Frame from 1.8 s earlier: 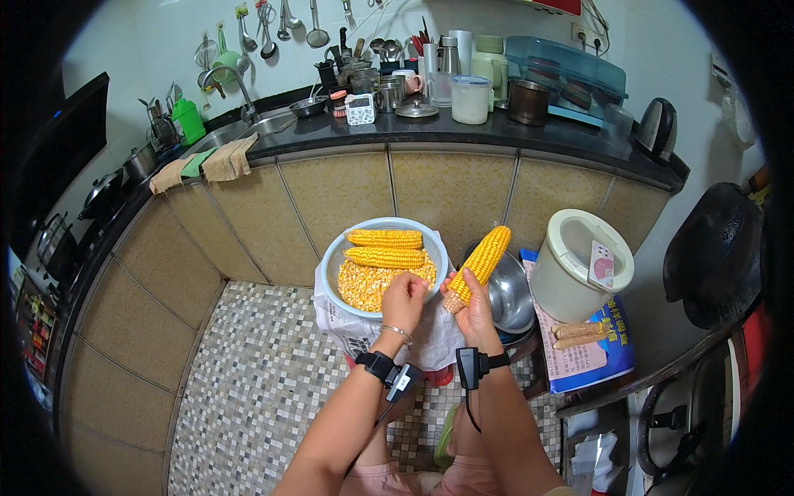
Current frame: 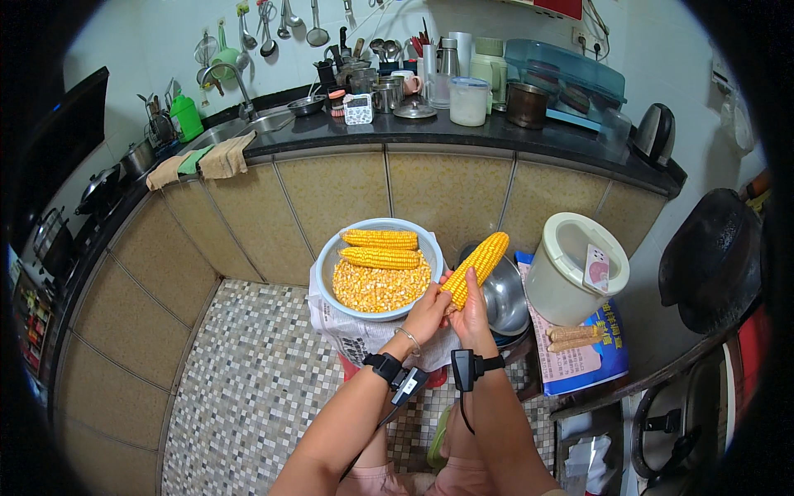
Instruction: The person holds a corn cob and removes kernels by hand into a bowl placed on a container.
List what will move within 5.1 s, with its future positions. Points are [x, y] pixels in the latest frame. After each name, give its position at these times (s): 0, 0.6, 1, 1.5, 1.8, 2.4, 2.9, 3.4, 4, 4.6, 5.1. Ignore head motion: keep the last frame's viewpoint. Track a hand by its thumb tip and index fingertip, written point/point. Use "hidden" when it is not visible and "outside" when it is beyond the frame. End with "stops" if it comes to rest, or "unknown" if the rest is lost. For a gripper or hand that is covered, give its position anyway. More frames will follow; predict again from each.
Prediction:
left hand: [449, 291]/[450, 298] [448, 288]/[449, 299] [447, 290]/[446, 292] [446, 293]/[449, 294] [445, 294]/[438, 290] [448, 300]/[443, 295] [442, 290]/[438, 290] [386, 283]/[380, 287] [388, 285]/[379, 290] [457, 288]/[454, 301] [449, 290]/[446, 286]
right hand: [471, 271]/[460, 271] [474, 271]/[454, 273] [474, 271]/[457, 272] [472, 271]/[455, 273] [473, 270]/[459, 271] [473, 270]/[466, 269] [474, 269]/[467, 268] [493, 270]/[465, 268] [492, 268]/[469, 268] [487, 270]/[465, 272] [473, 271]/[465, 272]

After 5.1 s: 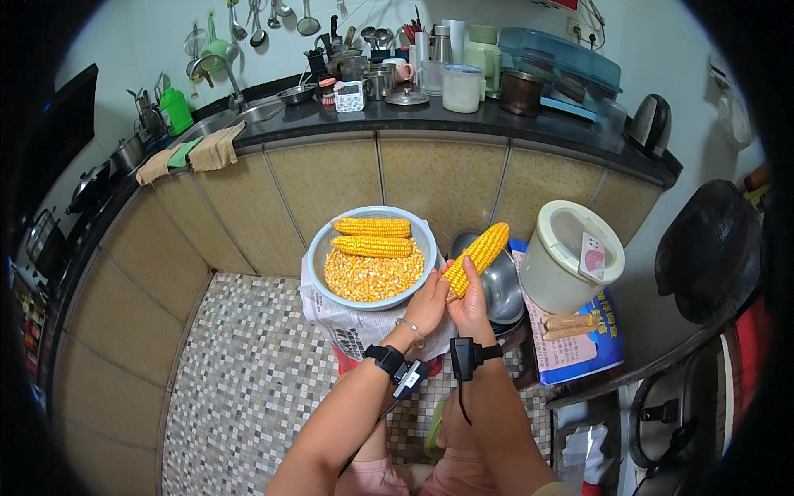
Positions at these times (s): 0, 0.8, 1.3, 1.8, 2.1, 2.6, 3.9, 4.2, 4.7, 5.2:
left hand: [444, 278]/[440, 274] [437, 280]/[435, 273] [436, 282]/[440, 277] [446, 287]/[438, 280] [447, 289]/[439, 282] [444, 284]/[438, 282] [434, 275]/[428, 286] [445, 276]/[439, 286] [441, 277]/[440, 275] [440, 279]/[439, 273]

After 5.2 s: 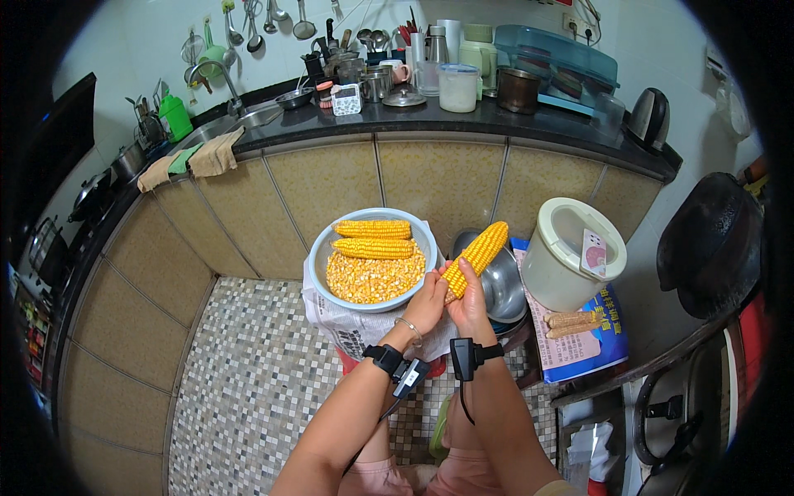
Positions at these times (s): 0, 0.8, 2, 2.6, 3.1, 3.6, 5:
left hand: [441, 279]/[440, 273] [441, 281]/[443, 275] [445, 286]/[440, 283] [439, 283]/[437, 280] [439, 282]/[437, 283] [439, 282]/[438, 280] [367, 274]/[361, 279]
right hand: [461, 261]/[457, 261] [462, 261]/[456, 261] [462, 261]/[460, 259] [460, 261]/[456, 260] [462, 260]/[455, 257] [462, 261]/[456, 260] [495, 257]/[470, 255]

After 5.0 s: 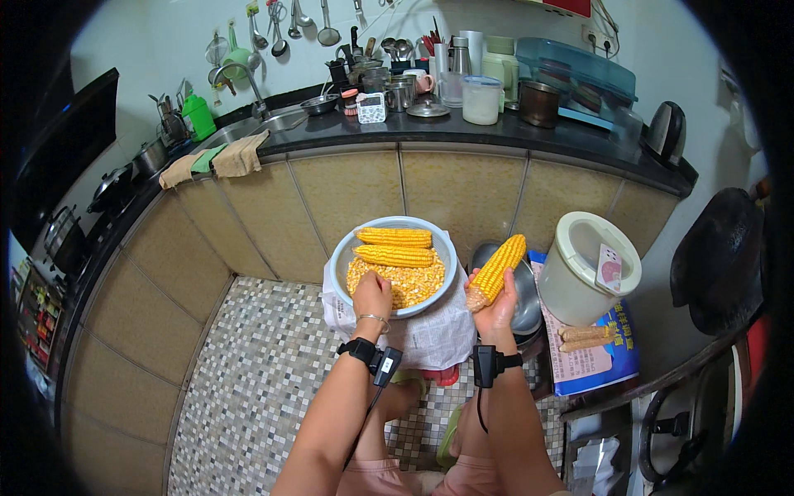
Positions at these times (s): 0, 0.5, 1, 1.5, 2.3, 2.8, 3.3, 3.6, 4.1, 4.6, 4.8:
left hand: [388, 280]/[381, 285] [457, 286]/[451, 289] [466, 286]/[464, 288] [460, 290]/[460, 281] [459, 293]/[462, 281] [457, 295]/[463, 280] [464, 294]/[459, 284] [464, 299]/[460, 291] [465, 297]/[460, 292] [447, 287]/[444, 289] [410, 277]/[402, 284]
right hand: [513, 269]/[489, 266] [505, 268]/[488, 266] [486, 272]/[482, 263] [483, 273]/[481, 264] [482, 274]/[479, 270] [482, 273]/[479, 269] [487, 273]/[487, 266] stops

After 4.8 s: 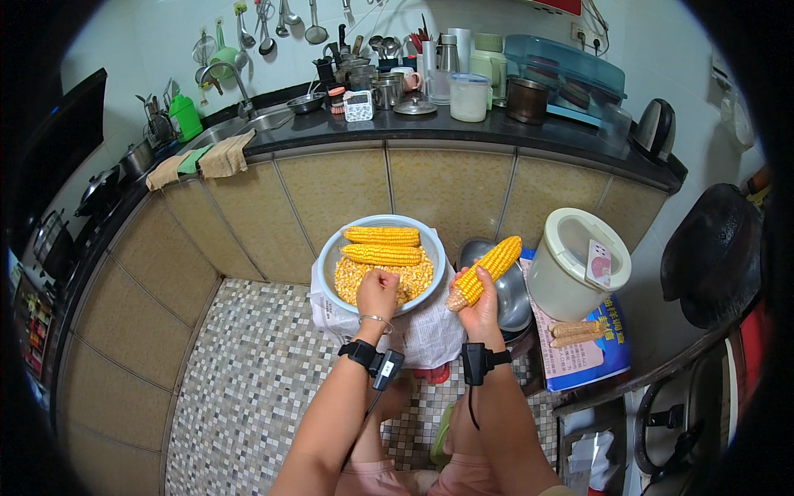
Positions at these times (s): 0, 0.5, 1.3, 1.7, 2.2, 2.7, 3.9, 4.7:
left hand: [397, 276]/[389, 283] [445, 290]/[440, 291] [452, 287]/[462, 299] [451, 286]/[460, 282] [443, 287]/[448, 277] [444, 288]/[449, 278] [452, 289]/[446, 288] [412, 277]/[404, 282]

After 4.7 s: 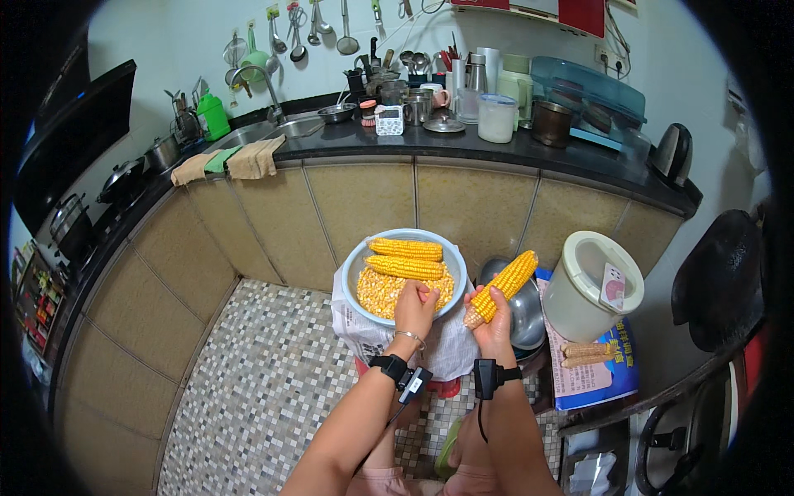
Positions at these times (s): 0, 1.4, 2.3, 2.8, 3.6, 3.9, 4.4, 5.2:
left hand: [434, 291]/[426, 295] [473, 308]/[466, 293] [473, 309]/[464, 294] [474, 310]/[466, 297] [478, 314]/[471, 309] [476, 308]/[470, 306] [424, 289]/[420, 287] [479, 308]/[471, 304]

